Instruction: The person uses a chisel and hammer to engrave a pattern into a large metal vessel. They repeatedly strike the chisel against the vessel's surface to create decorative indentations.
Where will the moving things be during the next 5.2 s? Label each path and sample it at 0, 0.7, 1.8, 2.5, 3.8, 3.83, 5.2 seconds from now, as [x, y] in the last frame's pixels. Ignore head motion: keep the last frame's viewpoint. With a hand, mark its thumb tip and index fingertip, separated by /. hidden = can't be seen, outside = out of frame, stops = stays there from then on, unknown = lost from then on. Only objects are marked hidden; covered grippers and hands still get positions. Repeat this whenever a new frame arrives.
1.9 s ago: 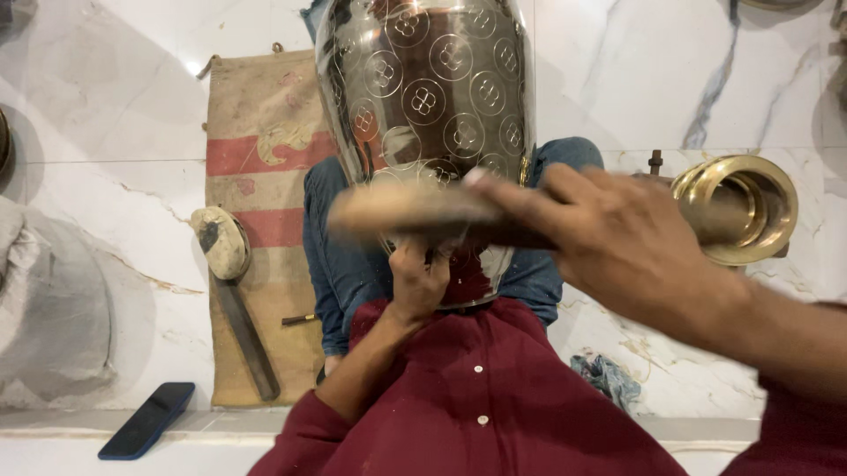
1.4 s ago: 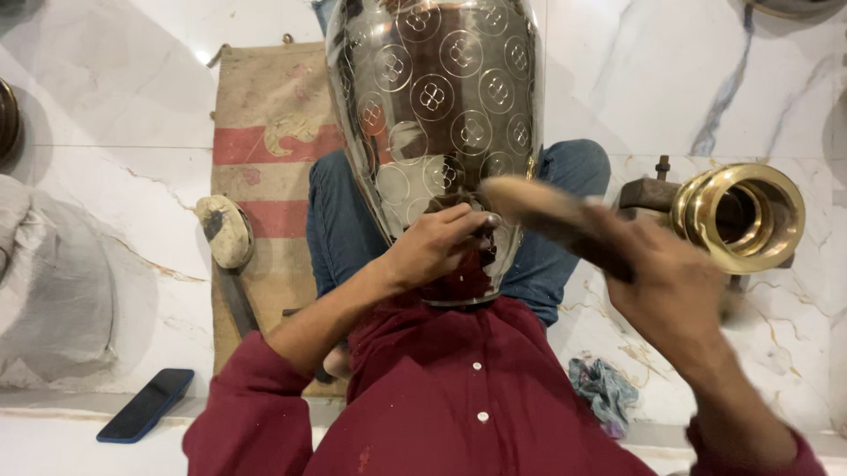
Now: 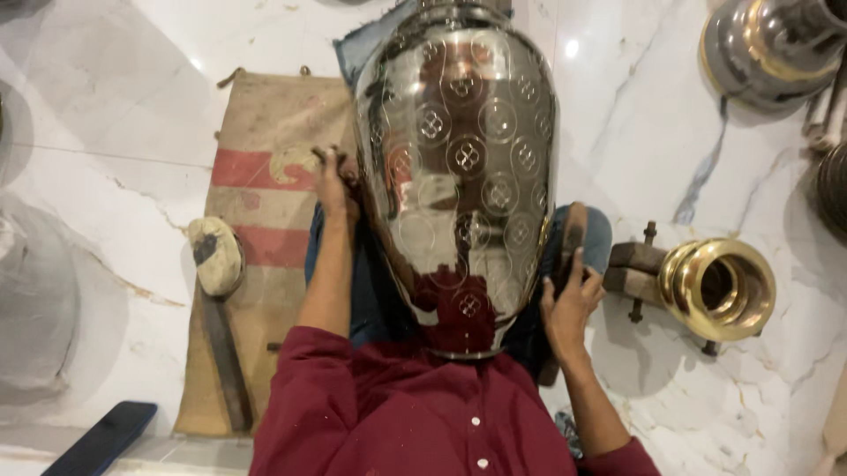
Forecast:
large engraved silver metal vase: [457, 172] [456, 148] [455, 145] [456, 169] stops
long wooden mallet stick: [564, 288] [551, 251] [546, 237] [566, 302] [603, 345] [564, 344] [601, 357]
small metal chisel: [328, 160] [335, 121] [306, 119] [415, 236] [431, 330] [433, 329] [506, 306]
left hand: [320, 120]/[332, 116] [317, 75]/[350, 79] [307, 80]/[311, 85] [437, 235]/[432, 220] [449, 314]/[447, 300] [448, 313]/[444, 299] [486, 322]/[527, 305]
right hand: [543, 267]/[581, 228] [548, 58]/[512, 74] [547, 91]/[559, 77] [554, 310]/[585, 273] [566, 346]/[488, 304] [559, 344]/[479, 303] [590, 362]/[603, 317]

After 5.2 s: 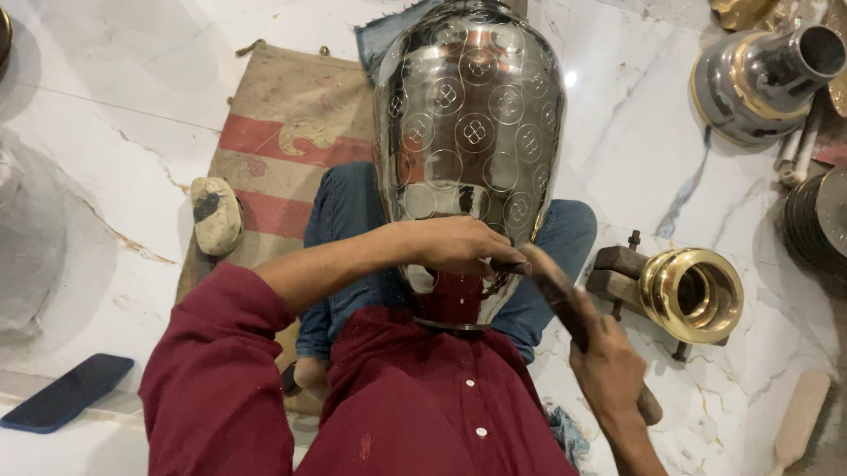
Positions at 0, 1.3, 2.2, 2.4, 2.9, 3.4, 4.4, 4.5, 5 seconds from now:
long wooden mallet stick: [588, 331] [515, 241] [535, 240] [573, 247] [577, 247] [604, 315] [623, 310] [598, 324] [559, 270]
small metal chisel: [507, 266] [430, 271] [430, 271] [435, 273] [465, 248] [505, 263] [492, 269] [491, 270] [436, 272]
left hand: [487, 280]/[527, 266] [454, 261]/[441, 246] [451, 258]/[433, 243] [456, 260]/[442, 242] [474, 260]/[475, 240] [491, 279]/[522, 260] [468, 282]/[508, 260] [469, 281]/[506, 258] [454, 275]/[450, 256]
right hand: [576, 337]/[593, 292] [523, 252]/[455, 204] [536, 243]/[457, 208] [544, 243]/[460, 217] [602, 274]/[562, 218] [582, 321]/[616, 292] [586, 321]/[622, 300] [583, 320]/[610, 297] [565, 286]/[510, 241]

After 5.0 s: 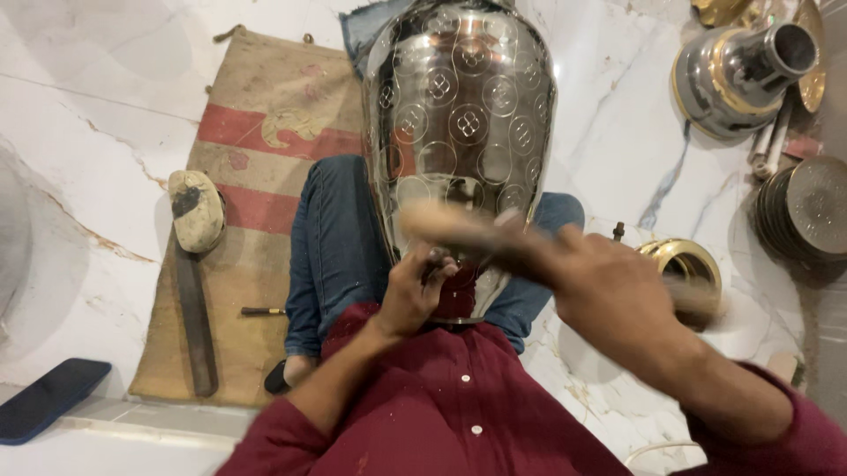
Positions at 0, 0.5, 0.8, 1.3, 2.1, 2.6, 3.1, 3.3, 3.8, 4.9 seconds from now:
long wooden mallet stick: [559, 262] [550, 270] [620, 253] [580, 260] [625, 319] [579, 322] [609, 316] [592, 303] [594, 269] [556, 236]
small metal chisel: [431, 266] [431, 266] [431, 266] [434, 279] [504, 279] [510, 275] [497, 265] [495, 267] [461, 243] [424, 265]
left hand: [450, 269]/[445, 249] [440, 273]/[430, 254] [451, 262]/[439, 248] [453, 268]/[447, 246] [487, 292]/[519, 276] [496, 287]/[531, 273] [477, 277]/[516, 261] [475, 281]/[511, 264] [458, 263]/[470, 235] [444, 260]/[423, 241]
right hand: [563, 278]/[509, 233] [525, 271]/[459, 243] [579, 244]/[521, 200] [551, 275]/[493, 232] [576, 314]/[597, 302] [562, 321]/[604, 294] [574, 312]/[602, 299] [573, 310]/[589, 305] [587, 285]/[573, 223] [553, 241]/[489, 198]

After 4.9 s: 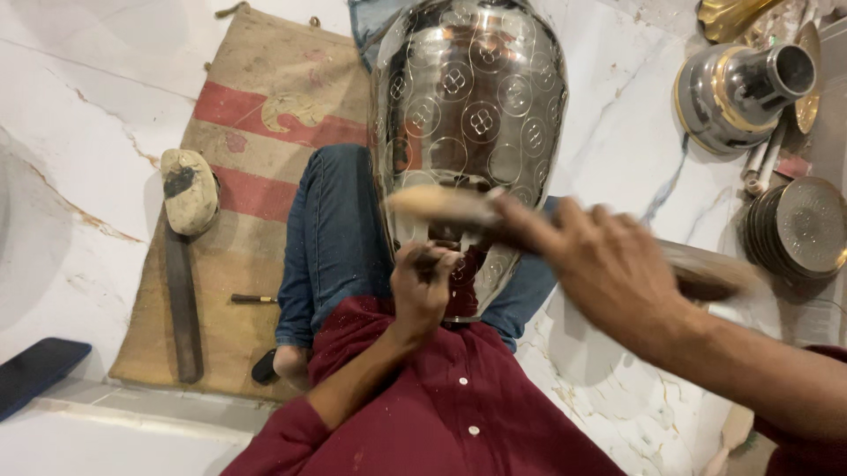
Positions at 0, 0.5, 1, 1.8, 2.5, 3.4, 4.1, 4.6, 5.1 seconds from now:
long wooden mallet stick: [569, 242] [590, 256] [607, 264] [580, 321] [556, 306] [570, 286] [642, 246] [640, 238] [594, 288]
small metal chisel: [429, 263] [438, 278] [470, 257] [519, 281] [520, 268] [547, 219] [505, 208] [490, 226] [553, 209]
left hand: [449, 259]/[430, 239] [457, 259]/[446, 240] [478, 262]/[481, 247] [499, 288]/[535, 280] [497, 279]/[536, 269] [531, 238]/[563, 208] [518, 223]/[519, 201] [512, 224]/[505, 206] [539, 227]/[569, 200]
right hand: [565, 247]/[504, 200] [557, 260]/[484, 223] [607, 273]/[552, 226] [570, 320]/[596, 304] [549, 320]/[572, 284] [555, 307]/[590, 260] [633, 258]/[615, 206] [631, 247]/[609, 186] [573, 305]/[607, 256]

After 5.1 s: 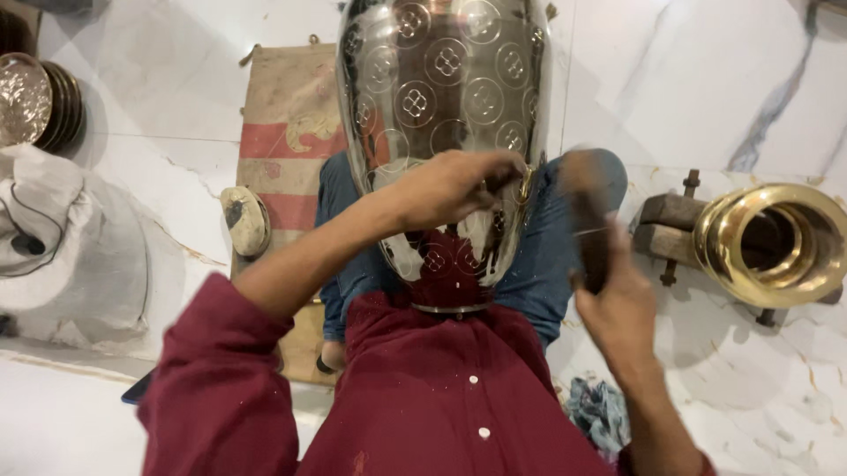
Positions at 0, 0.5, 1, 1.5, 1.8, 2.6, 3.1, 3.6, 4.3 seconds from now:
long wooden mallet stick: [596, 258] [674, 256] [614, 223] [587, 182] [498, 186] [497, 180] [613, 171] [604, 231] [607, 251]
small metal chisel: [503, 177] [511, 199] [482, 174] [422, 193] [416, 229] [417, 223] [451, 176] [499, 188] [483, 189]
left hand: [491, 201]/[520, 163] [491, 218]/[530, 194] [479, 197]/[498, 164] [447, 195]/[434, 181] [437, 208]/[420, 185] [437, 201]/[415, 181] [469, 191]/[462, 170] [492, 209]/[513, 180] [474, 213]/[497, 173]
right hand: [575, 281]/[605, 217] [597, 257]/[649, 244] [595, 219]/[618, 156] [540, 166]/[459, 125] [511, 190]/[424, 151] [498, 173]/[407, 130] [594, 181]/[552, 105] [582, 242]/[615, 203] [586, 261]/[608, 205]

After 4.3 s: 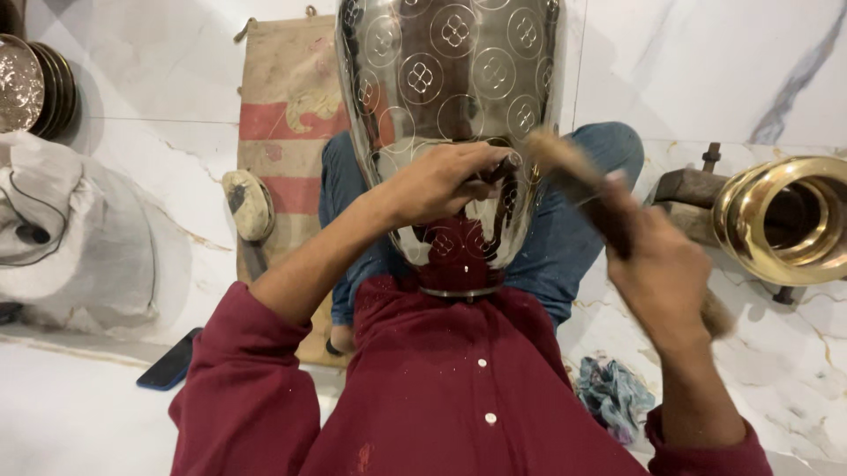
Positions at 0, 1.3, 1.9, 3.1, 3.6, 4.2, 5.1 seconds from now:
long wooden mallet stick: [625, 231] [600, 210] [606, 162] [605, 263] [588, 255] [665, 226] [534, 186]
small metal chisel: [496, 169] [421, 230] [426, 192] [527, 207] [507, 166] [506, 177] [414, 216]
left hand: [487, 194]/[511, 152] [436, 213]/[421, 187] [452, 190]/[436, 180] [508, 225]/[541, 204] [496, 195]/[533, 154] [494, 198]/[527, 171] [433, 200]/[414, 180]
right hand: [601, 242]/[627, 183] [511, 186]/[413, 164] [545, 169]/[483, 112] [597, 269]/[637, 247] [574, 276]/[598, 218] [593, 250]/[632, 222] [523, 172]/[428, 145]

